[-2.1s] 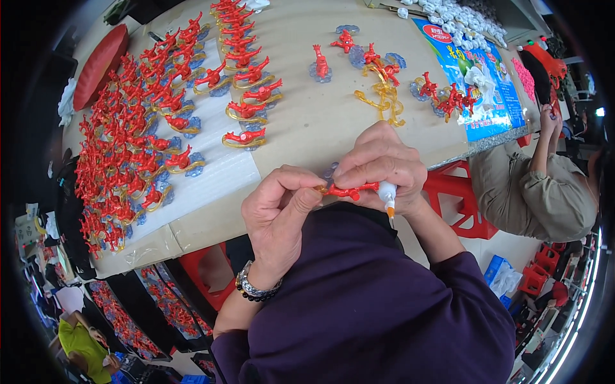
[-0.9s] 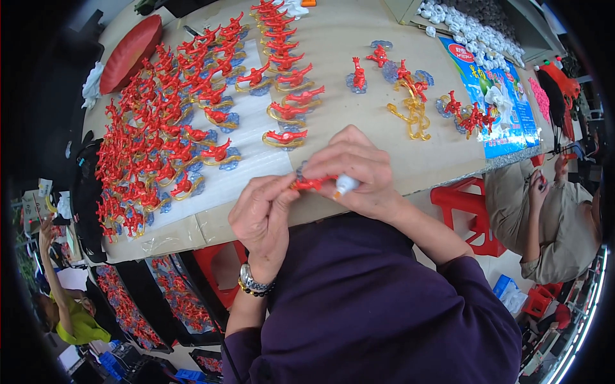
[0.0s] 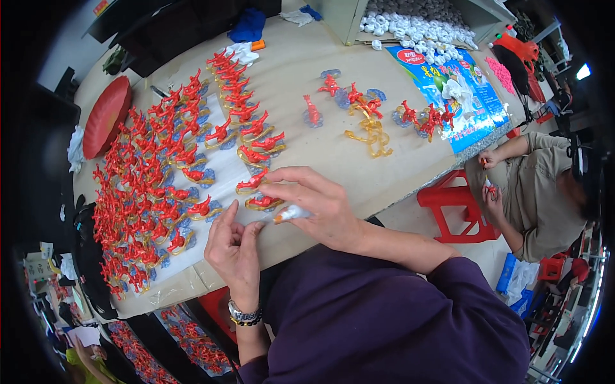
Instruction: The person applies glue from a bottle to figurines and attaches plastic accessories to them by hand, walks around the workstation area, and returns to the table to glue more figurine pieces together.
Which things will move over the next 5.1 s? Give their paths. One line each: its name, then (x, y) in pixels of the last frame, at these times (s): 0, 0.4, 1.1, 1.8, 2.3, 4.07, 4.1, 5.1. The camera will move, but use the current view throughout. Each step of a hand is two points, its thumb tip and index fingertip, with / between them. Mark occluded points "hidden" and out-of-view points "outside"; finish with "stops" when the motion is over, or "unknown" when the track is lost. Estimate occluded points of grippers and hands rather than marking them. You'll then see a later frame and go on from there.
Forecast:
white glue bottle with orange tip: (296, 212) (314, 116) (359, 211) (381, 194) (377, 197) (359, 208) (359, 208) (347, 134)
red figurine with blue base: (312, 113) (318, 147) (329, 216) (307, 203) (301, 208) (313, 203) (313, 203) (324, 211)
left hand: (255, 223)/(234, 201) (262, 235)/(250, 219) (325, 226)/(317, 202) (301, 214)/(307, 195) (305, 221)/(290, 197) (313, 225)/(316, 200) (313, 225)/(316, 201) (321, 235)/(324, 209)
right hand: (282, 211)/(269, 187) (328, 110)/(307, 110) (343, 220)/(336, 194) (383, 204)/(388, 183) (376, 207)/(384, 192) (371, 215)/(370, 205) (371, 214)/(370, 204) (348, 143)/(355, 129)

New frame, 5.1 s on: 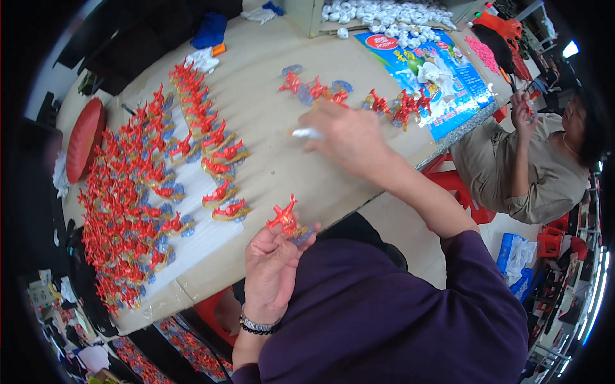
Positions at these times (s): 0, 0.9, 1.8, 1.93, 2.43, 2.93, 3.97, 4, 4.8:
white glue bottle with orange tip: (311, 133) (350, 172) (345, 148) (352, 155) (358, 177) (342, 184) (346, 165) (346, 165) (342, 176)
red figurine with blue base: (287, 221) (280, 220) (271, 220) (275, 220) (270, 222) (266, 232) (250, 226) (249, 224) (267, 203)
curved gold plastic ribbon: hidden (322, 158) (310, 156) (314, 162) (320, 185) (308, 204) (292, 181) (292, 181) (288, 200)
curved gold plastic ribbon: hidden (346, 129) (327, 121) (329, 120) (351, 129) (350, 135) stops
curved gold plastic ribbon: hidden hidden hidden hidden (319, 125) (312, 134) (309, 140) stops
left hand: (286, 246)/(291, 216) (285, 246)/(283, 215) (281, 246)/(273, 213) (283, 245)/(275, 213) (280, 250)/(272, 215) (275, 261)/(267, 221) (261, 250)/(250, 214) (259, 250)/(248, 213) (282, 232)/(266, 200)
right hand: (314, 143)/(319, 128) (344, 167)/(344, 160) (334, 154)/(337, 146) (336, 160)/(340, 152) (340, 182)/(344, 174) (328, 193)/(331, 185) (323, 176)/(320, 171) (321, 177)/(318, 172) (308, 197)/(313, 190)

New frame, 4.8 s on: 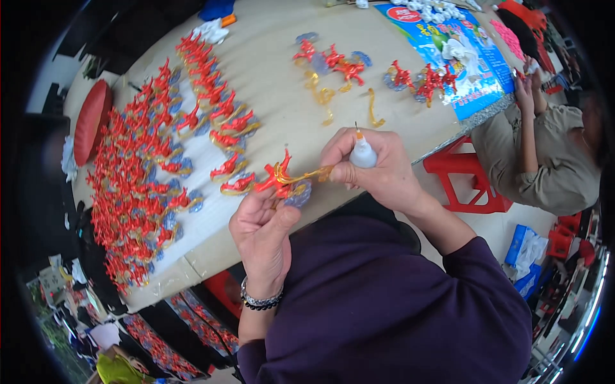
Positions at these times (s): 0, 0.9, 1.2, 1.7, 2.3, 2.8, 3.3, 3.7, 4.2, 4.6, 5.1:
white glue bottle with orange tip: (362, 154) (341, 164) (343, 168) (363, 154) (375, 147) (338, 161) (352, 134) (327, 173) (326, 180) (332, 199) (332, 201)
red figurine with blue base: (280, 180) (279, 188) (276, 188) (262, 192) (245, 204) (238, 214) (246, 201) (262, 196) (269, 196) (275, 196) (276, 187)
curved gold plastic ribbon: (303, 177) (289, 190) (288, 193) (302, 182) (331, 139) (316, 141) (307, 169) (281, 200) (271, 212) (272, 215) (267, 206)
left hand: (295, 211)/(279, 176) (291, 218)/(277, 188) (291, 219)/(274, 190) (278, 222)/(258, 189) (260, 232)/(244, 203) (253, 242)/(241, 215) (264, 234)/(242, 201) (281, 228)/(255, 197) (287, 225)/(264, 194) (281, 221)/(264, 193) (273, 210)/(267, 186)
right hand: (325, 175)/(330, 166) (308, 187)/(313, 181) (310, 189)/(315, 181) (328, 174)/(331, 166) (368, 140)/(356, 125) (338, 151)/(334, 146) (323, 165)/(321, 156) (295, 192)/(288, 183) (294, 199)/(285, 189) (299, 203)/(293, 195) (300, 203)/(293, 190)

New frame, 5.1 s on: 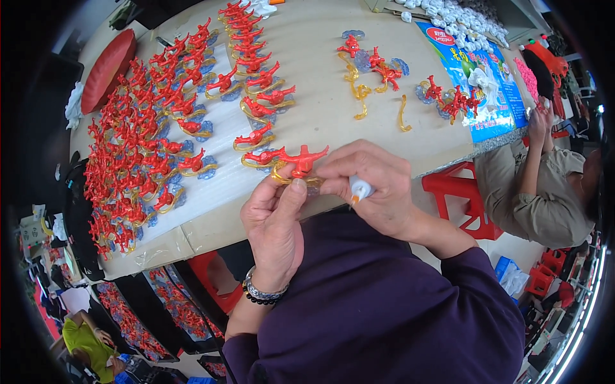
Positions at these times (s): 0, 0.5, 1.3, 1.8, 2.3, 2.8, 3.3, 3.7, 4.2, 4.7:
white glue bottle with orange tip: (360, 187) (350, 170) (340, 176) (338, 175) (366, 146) (363, 162) (357, 167) (356, 171) (344, 184) (361, 182)
red figurine with blue base: (304, 164) (291, 162) (288, 162) (288, 160) (315, 174) (315, 176) (312, 176) (312, 176) (307, 175) (316, 179)
curved gold plastic ribbon: (291, 180) (286, 180) (284, 181) (284, 180) (307, 189) (308, 190) (303, 189) (302, 187) (293, 183) (295, 184)
left hand: (297, 186)/(293, 162) (282, 184)/(285, 161) (287, 186)/(282, 162) (289, 187)/(280, 162) (298, 193)/(305, 172) (305, 194)/(295, 180) (301, 190)/(294, 177) (303, 191)/(294, 176) (291, 184)/(288, 174) (300, 193)/(289, 181)
right hand: (325, 184)/(325, 168) (364, 174)/(347, 151) (359, 186)/(347, 162) (366, 186)/(350, 161) (329, 168)/(323, 135) (327, 174)/(324, 157) (323, 174)/(322, 159) (322, 175)/(324, 162) (310, 193)/(308, 158) (321, 193)/(322, 166)

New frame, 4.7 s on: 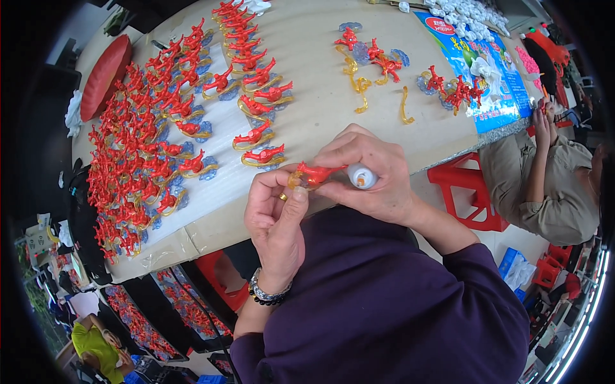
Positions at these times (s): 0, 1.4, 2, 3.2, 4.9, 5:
white glue bottle with orange tip: (362, 177) (401, 121) (413, 167) (360, 106) (368, 133) (372, 132)
red figurine with blue base: (316, 175) (371, 119) (380, 153) (342, 94) (241, 82) (238, 85)
curved gold plastic ribbon: (295, 181) (359, 131) hidden hidden (203, 36) (199, 40)
black bag with strap: (84, 223) (84, 223) (85, 223) (93, 213) (58, 211) (58, 211)
left hand: (300, 190)/(289, 178) (169, 299)/(169, 304) (80, 232)/(72, 233) (93, 213)/(89, 210) (204, 62)/(216, 80) (199, 67)/(208, 87)
right hand: (322, 189)/(321, 162) (366, 133)/(376, 108) (374, 167)/(392, 145) (340, 91)/(349, 86) (251, 46)/outside (279, 23)/outside

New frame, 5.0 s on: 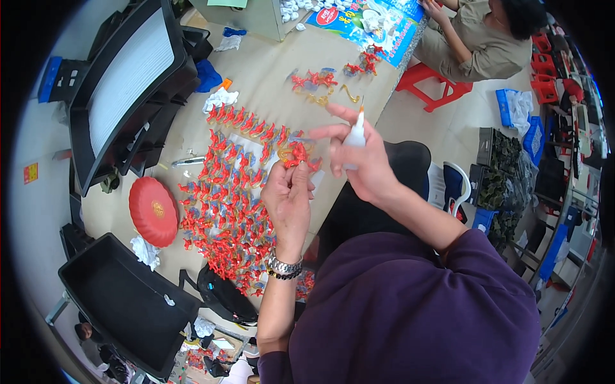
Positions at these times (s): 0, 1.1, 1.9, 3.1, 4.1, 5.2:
white glue bottle with orange tip: (355, 139) (324, 111) (327, 127) (325, 133) (325, 133) hidden
red figurine with blue base: (297, 154) (309, 122) (306, 119) (307, 116) (307, 116) hidden
black bag with strap: (225, 294) (225, 294) (219, 291) (264, 365) (386, 281) (433, 273)
chair with black cushion and white-blue back: (415, 174) (415, 174) (415, 174) (414, 193) (419, 201) (444, 196)
left hand: (303, 162)/(305, 165) (206, 274)/(202, 268) (238, 299)/(228, 306) (255, 380)/(255, 380) (389, 307)/(384, 313) (441, 308)/(435, 308)
right hand: (330, 146)/(328, 116) (317, 118)/(322, 121) (325, 122)/(329, 109) (446, 196)/(463, 184) (345, 118)/(328, 99) (491, 167)/(492, 159)

